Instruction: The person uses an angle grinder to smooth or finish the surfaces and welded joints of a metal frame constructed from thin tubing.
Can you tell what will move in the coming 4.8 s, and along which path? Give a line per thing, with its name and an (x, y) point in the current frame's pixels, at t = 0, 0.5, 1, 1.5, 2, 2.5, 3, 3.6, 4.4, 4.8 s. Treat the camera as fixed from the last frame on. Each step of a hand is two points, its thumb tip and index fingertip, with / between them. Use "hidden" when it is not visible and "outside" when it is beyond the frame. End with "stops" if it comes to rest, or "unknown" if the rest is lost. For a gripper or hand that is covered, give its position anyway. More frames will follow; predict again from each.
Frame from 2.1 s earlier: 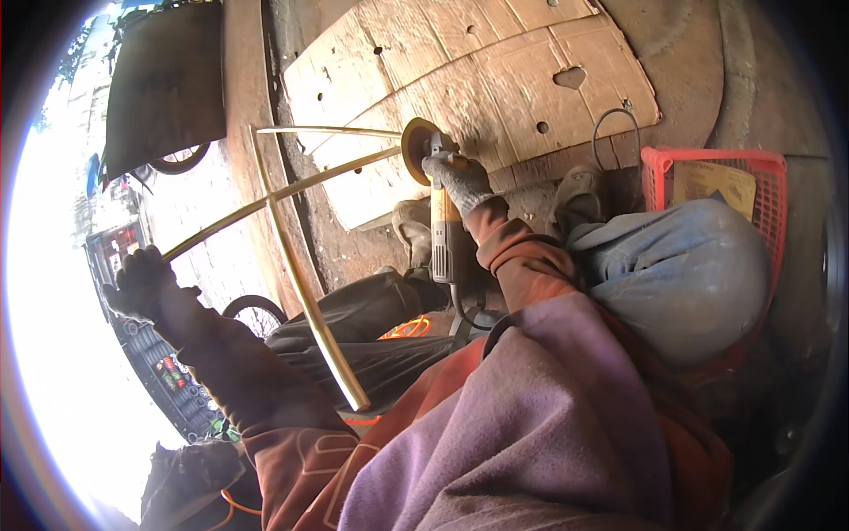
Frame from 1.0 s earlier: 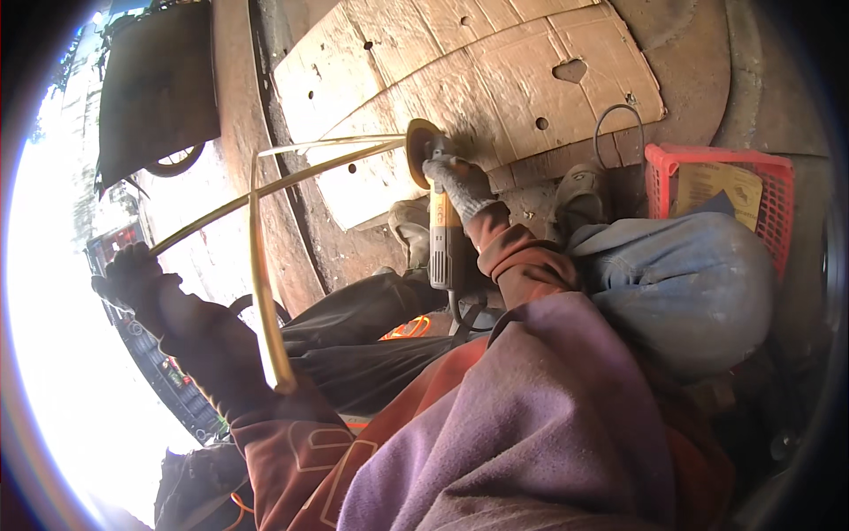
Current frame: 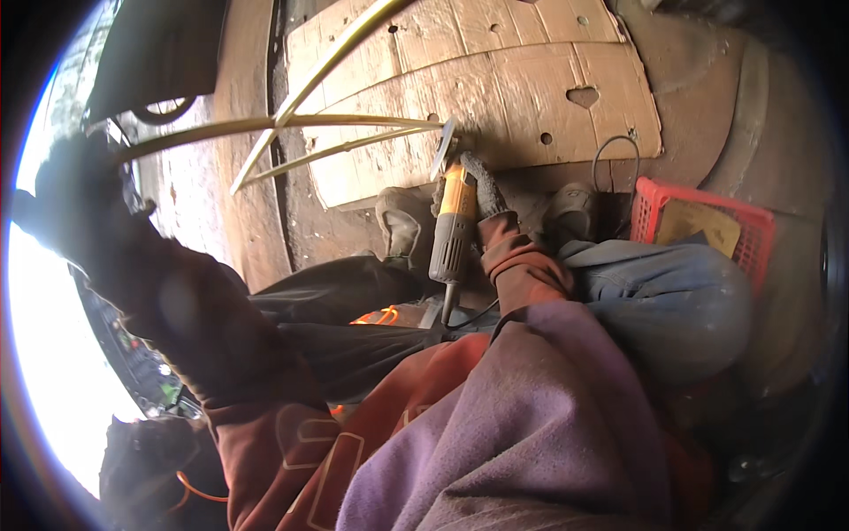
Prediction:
yellow and grey angle grinder: (456, 199) (429, 210) (423, 207) (426, 197) (428, 199) (422, 207) (430, 208) (383, 227) (378, 223) (415, 218)
gold metal tube frame: (279, 121) (272, 131) (256, 131) (253, 127) (261, 132) (265, 145) (268, 140) (272, 138) (269, 163) (271, 156)
left hand: (95, 182)/(90, 198) (93, 183)/(91, 186) (90, 168)/(87, 167) (96, 156)/(94, 168) (110, 150)/(106, 176) (102, 184)/(112, 197) (75, 188)/(85, 193) (55, 205)/(91, 216) (101, 227)/(105, 237) (100, 219)/(105, 229)
right hand: (462, 158)/(444, 174) (427, 170)/(426, 177) (435, 161)/(426, 164) (436, 153)/(431, 158) (432, 153)/(429, 159) (406, 158)/(405, 172) (413, 159)/(413, 166) (360, 185)/(365, 181) (360, 195)/(368, 190) (385, 190)/(394, 189)

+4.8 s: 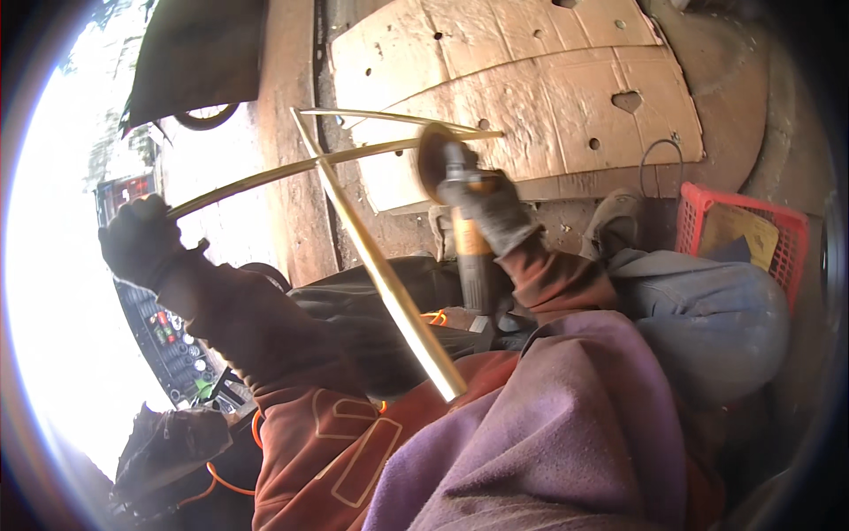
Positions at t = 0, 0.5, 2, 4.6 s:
yellow and grey angle grinder: (466, 223) (468, 220) (478, 218) (504, 214)
gold metal tube frame: (321, 161) (314, 164) (297, 124) (300, 105)
left hand: (145, 218)/(150, 227) (145, 218)/(150, 222) (139, 138)/(142, 140) (182, 78)/(174, 90)
right hand: (436, 194)/(445, 194) (446, 185)/(449, 181) (472, 173)/(472, 175) (504, 174)/(495, 184)

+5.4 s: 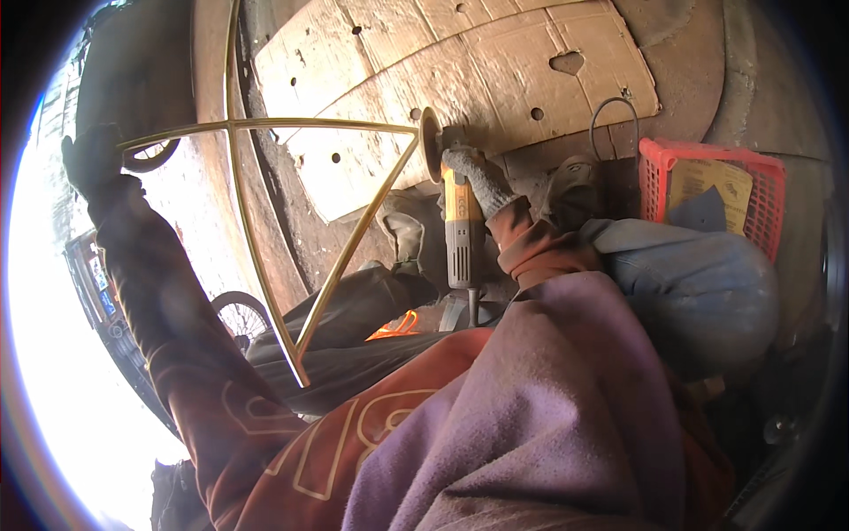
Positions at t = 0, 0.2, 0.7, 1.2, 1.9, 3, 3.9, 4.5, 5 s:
yellow and grey angle grinder: (459, 202) (451, 214) (404, 223) (394, 218) (534, 197) (654, 310) (658, 363) (436, 269) (370, 232)
gold metal tube frame: (231, 125) (234, 121) (238, 116) (250, 111) (291, 144) (395, 437) (281, 394) (254, 198) (272, 127)
left hand: (107, 132)/(100, 137) (105, 129)/(105, 128) (83, 127)/(83, 124) (77, 106)/(72, 104) (291, 231)/(300, 235) (275, 471)/(340, 380) (82, 431)/(85, 334) unknown
right hand: (449, 155)/(447, 164) (437, 171)/(438, 176) (383, 177)/(385, 171) (381, 160)/(377, 149) (611, 118)/(519, 99) (764, 324)/(715, 199) (750, 397)/(706, 314) (417, 301)/(403, 229) (353, 259)/(361, 200)

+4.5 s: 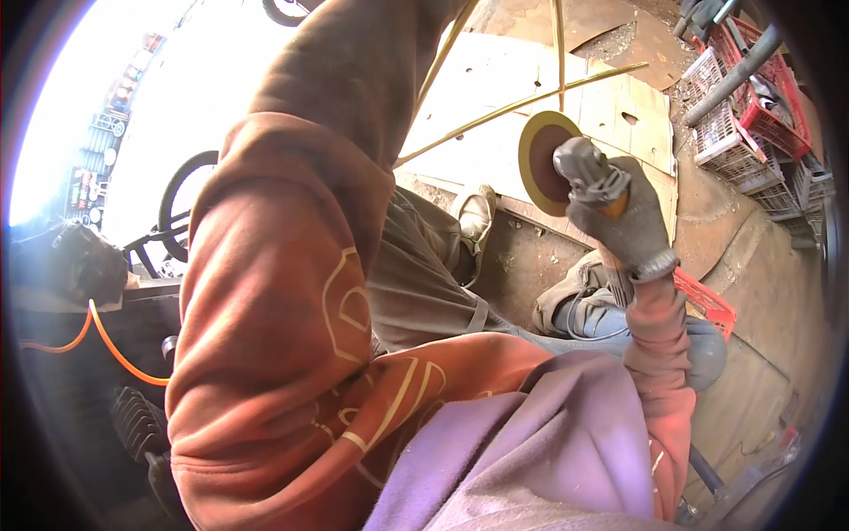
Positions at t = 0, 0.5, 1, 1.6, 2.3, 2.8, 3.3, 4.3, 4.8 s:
yellow and grey angle grinder: (604, 196) (530, 172) (545, 167) (510, 177) (495, 185) (524, 178) (585, 183) (619, 215) (577, 212)
gold metal tube frame: (561, 89) (551, 79) (550, 76) (546, 71) (548, 71) (573, 70) (603, 78) (480, 176) (537, 133)
left hand: outside outside outside outside outside outside outside (734, 74)/(720, 66) unknown
right hand: (575, 210)/(597, 170) (508, 176)/(534, 154) (518, 149)/(536, 139) (481, 172)/(497, 156) (476, 185)/(494, 160) (506, 176)/(526, 156) (558, 181)/(580, 168) (597, 207)/(603, 194) (551, 221)/(575, 192)

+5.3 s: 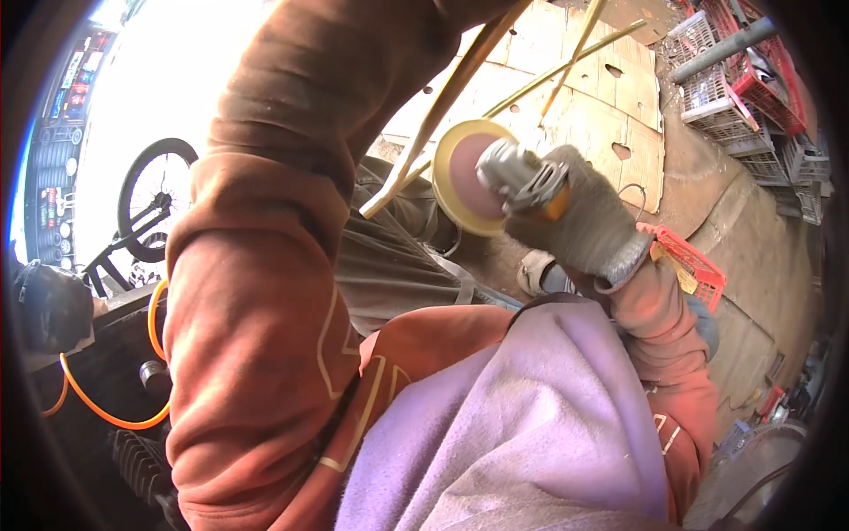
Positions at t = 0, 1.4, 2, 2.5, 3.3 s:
yellow and grey angle grinder: (537, 196) (473, 210) (503, 159) (470, 206) (503, 182)
gold metal tube frame: (570, 62) (477, 37) (473, 39) (457, 50) (497, 35)
right hand: (514, 213)/(543, 173) (449, 230)/(464, 185) (479, 163)/(487, 140) (456, 227)/(462, 177) (490, 214)/(511, 162)

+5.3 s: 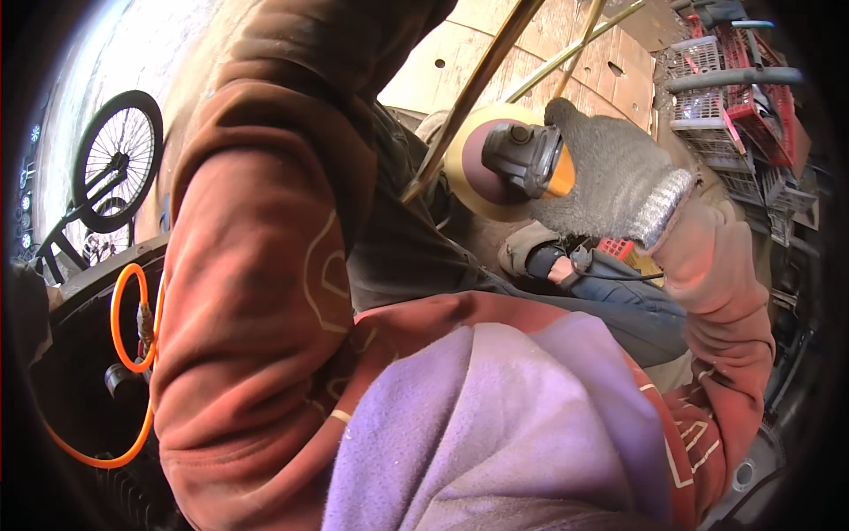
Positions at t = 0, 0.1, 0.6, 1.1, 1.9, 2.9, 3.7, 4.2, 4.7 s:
yellow and grey angle grinder: (547, 166) (547, 164) (580, 134) (510, 158) (489, 130) (639, 179) (732, 274) (685, 206) (727, 185)
gold metal tube frame: hidden hidden (565, 29) (505, 16) (459, 22) (546, 22) (535, 30) (410, 1) (462, 76)
right hand: (548, 202)/(565, 134) (549, 198)/(566, 131) (551, 156)/(577, 120) (495, 178)/(504, 145) (474, 129)/(479, 109) (659, 150)/(660, 140) (771, 265)/(761, 244) (763, 230)/(764, 220) (767, 189)/(775, 178)

